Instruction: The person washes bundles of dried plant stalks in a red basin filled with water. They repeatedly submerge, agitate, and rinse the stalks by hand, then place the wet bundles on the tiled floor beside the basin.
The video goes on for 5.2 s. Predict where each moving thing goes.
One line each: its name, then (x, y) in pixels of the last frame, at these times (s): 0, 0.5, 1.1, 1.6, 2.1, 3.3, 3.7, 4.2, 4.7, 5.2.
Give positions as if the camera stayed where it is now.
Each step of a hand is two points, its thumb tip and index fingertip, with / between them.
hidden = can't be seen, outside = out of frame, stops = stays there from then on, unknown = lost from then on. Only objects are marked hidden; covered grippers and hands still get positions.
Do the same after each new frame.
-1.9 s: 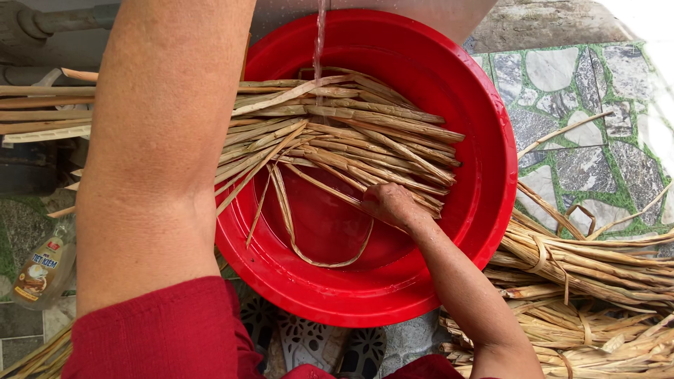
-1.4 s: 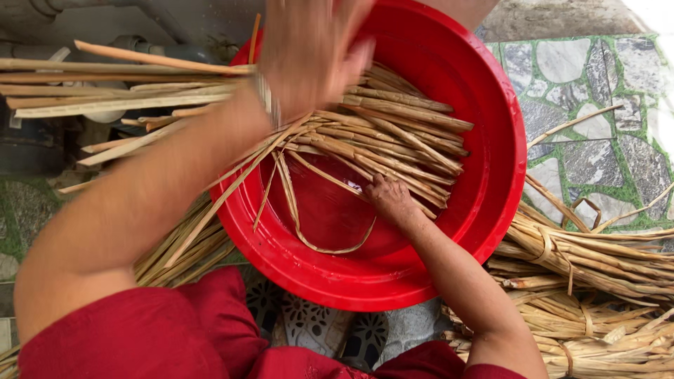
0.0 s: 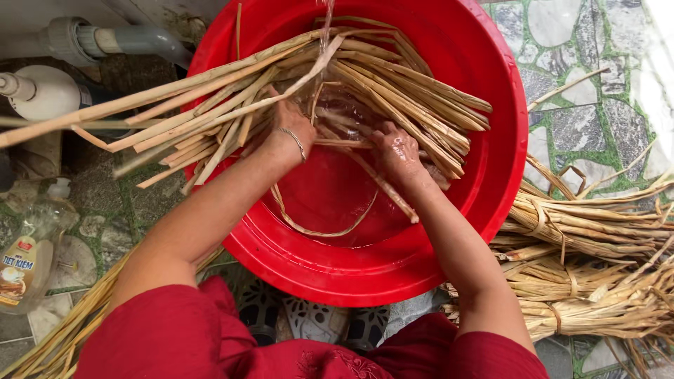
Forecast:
small bunch of dried stalks: hidden (364, 156) (367, 134) (424, 122) (448, 180) (427, 191) (383, 172) (393, 171) (454, 148) (435, 185)
left hand: (303, 138)/(301, 120) (335, 155)/(340, 155) (372, 131)/(378, 133) (435, 113)/(425, 119) (446, 184)/(436, 189) (360, 151)/(362, 150) (381, 126)/(385, 133) (427, 105)/(418, 106) (451, 156)/(443, 158) (426, 203)/(421, 208)
right hand: (365, 153)/(370, 144) (381, 182)/(372, 169) (390, 96)/(369, 102) (457, 57)/(448, 65) (553, 78)/(550, 79) (447, 109)/(439, 127) (413, 92)/(397, 91) (448, 66)/(434, 80) (527, 69)/(527, 73) (567, 89)/(567, 86)

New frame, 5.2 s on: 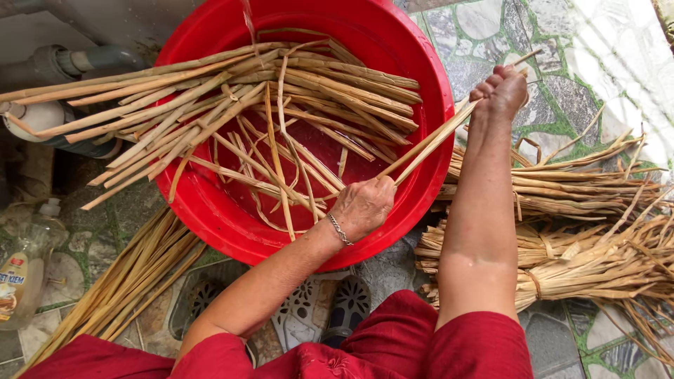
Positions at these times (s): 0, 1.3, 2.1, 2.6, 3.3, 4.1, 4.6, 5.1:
small bunch of dried stalks: (398, 171) (392, 193) (371, 171) (392, 147) (395, 171) (383, 193) (361, 166) (398, 133)
left hand: (387, 186)/(383, 192) (318, 154)/(316, 151) (383, 85)/(376, 91) (411, 144)/(405, 143) (322, 226)/(317, 227) (327, 161)/(324, 163) (377, 93)/(374, 100) (430, 117)/(420, 120)
right hand: (506, 66)/(504, 64) (388, 97)/(388, 105) (392, 52)/(381, 65) (473, 57)/(477, 57) (570, 89)/(565, 95) (388, 100)/(384, 108) (390, 71)/(375, 78) (492, 35)/(478, 46)

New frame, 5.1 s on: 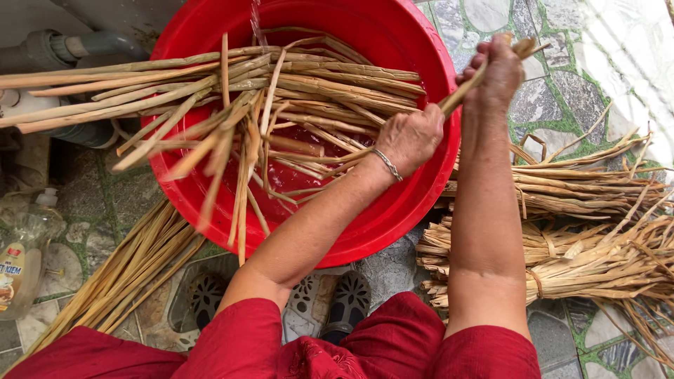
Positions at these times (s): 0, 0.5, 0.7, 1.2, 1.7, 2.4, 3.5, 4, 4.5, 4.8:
small bunch of dried stalks: (405, 132) (413, 157) (413, 157) (420, 158) (374, 183) (361, 171) (402, 145) (398, 169) (379, 184) (374, 174)
left hand: (439, 116)/(428, 118) (405, 176)/(398, 181) (383, 195)/(376, 200) (321, 221)/(317, 221) (328, 165)/(329, 159) (369, 110)/(366, 113) (342, 205)/(333, 211) (315, 163)/(308, 153) (333, 159)/(333, 160) (358, 124)/(360, 128)
right hand: (504, 35)/(489, 46) (538, 68)/(532, 71) (547, 72)/(541, 76) (570, 91)/(571, 97) (396, 93)/(393, 105) (374, 90)/(365, 94) (527, 72)/(523, 70) (449, 85)/(433, 95) (386, 125)/(384, 127) (388, 110)/(376, 112)

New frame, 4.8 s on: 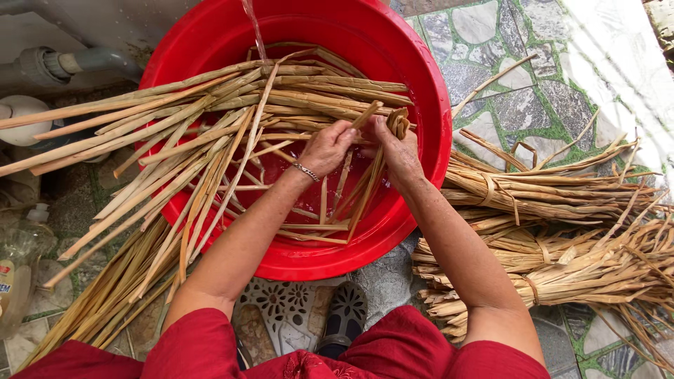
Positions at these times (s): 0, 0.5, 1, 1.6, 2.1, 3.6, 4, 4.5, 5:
small bunch of dried stalks: (369, 181) (390, 128) (422, 146) (395, 171) (376, 184) (392, 138) (396, 144) (405, 139) (363, 176)
left hand: (351, 131)/(353, 135) (429, 110)/(420, 104) (406, 173)/(399, 180) (299, 189)/(305, 185) (325, 162)/(326, 157) (399, 141)/(393, 147) (367, 194)/(360, 199) (311, 210)/(305, 213) (313, 141)/(309, 131)
right hand: (380, 118)/(369, 120) (458, 67)/(452, 71) (542, 76)/(535, 80) (445, 90)/(444, 97) (388, 125)/(388, 128) (452, 57)/(445, 66) (488, 64)/(485, 66) (518, 63)/(517, 64) (368, 125)/(370, 121)

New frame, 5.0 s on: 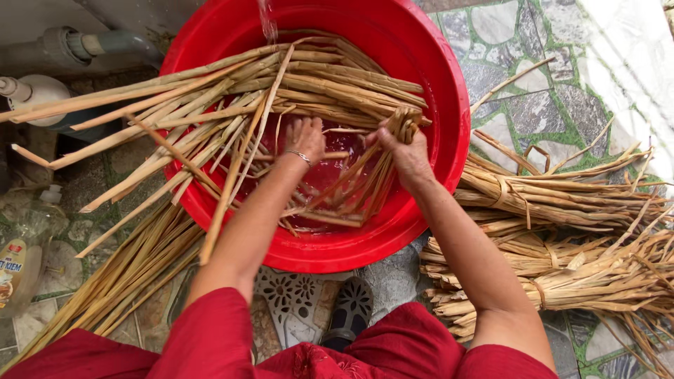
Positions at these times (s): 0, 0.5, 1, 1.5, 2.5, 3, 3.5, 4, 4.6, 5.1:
small bunch of dried stalks: (374, 179) (364, 181) (362, 173) (380, 147) (411, 130) (350, 175) (356, 182) (368, 126) (471, 26) (213, 25)
left hand: (323, 140)/(319, 129) (305, 142)/(308, 150) (355, 130)/(359, 136) (380, 129)/(373, 131) (323, 198)/(323, 130) (289, 167)/(297, 145) (302, 203)/(308, 182) (375, 162)/(355, 77) (380, 73)/(377, 73) outside
right hand: (382, 127)/(384, 123) (379, 127)/(372, 129) (382, 114)/(372, 105) (415, 78)/(410, 83) (507, 47)/(497, 53) (332, 137)/(330, 124) (312, 174)/(314, 168) (372, 23)/(370, 34) outside outside

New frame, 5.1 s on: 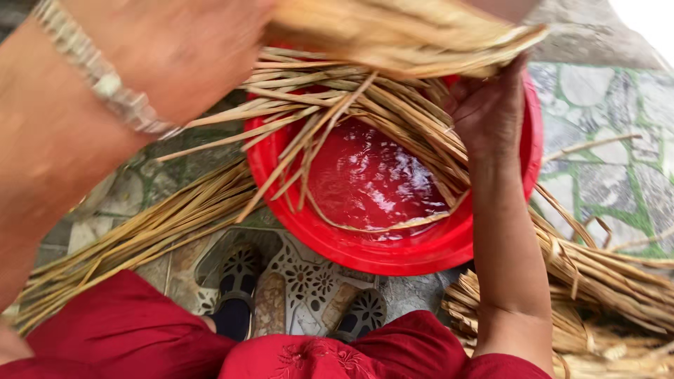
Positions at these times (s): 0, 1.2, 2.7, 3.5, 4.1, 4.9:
large loose bundle of dried stalks: (337, 93) (371, 79) (388, 75) stops
small bunch of dried stalks: (358, 32) (132, 254) (209, 206) stops
single dried stalk: hidden hidden (416, 155) (420, 180) (474, 205) (435, 206)
left hand: (196, 49)/(194, 26) (132, 281)/(113, 258) (394, 176)/(395, 183) (448, 137)/(445, 153) (455, 219)/(447, 222) (397, 204)/(400, 197)
right hand: (534, 55)/(487, 43) (313, 124)/(312, 101) (489, 128)/(510, 109) (467, 98)/(451, 111) (590, 130)/(591, 128) (489, 141)/(472, 148)

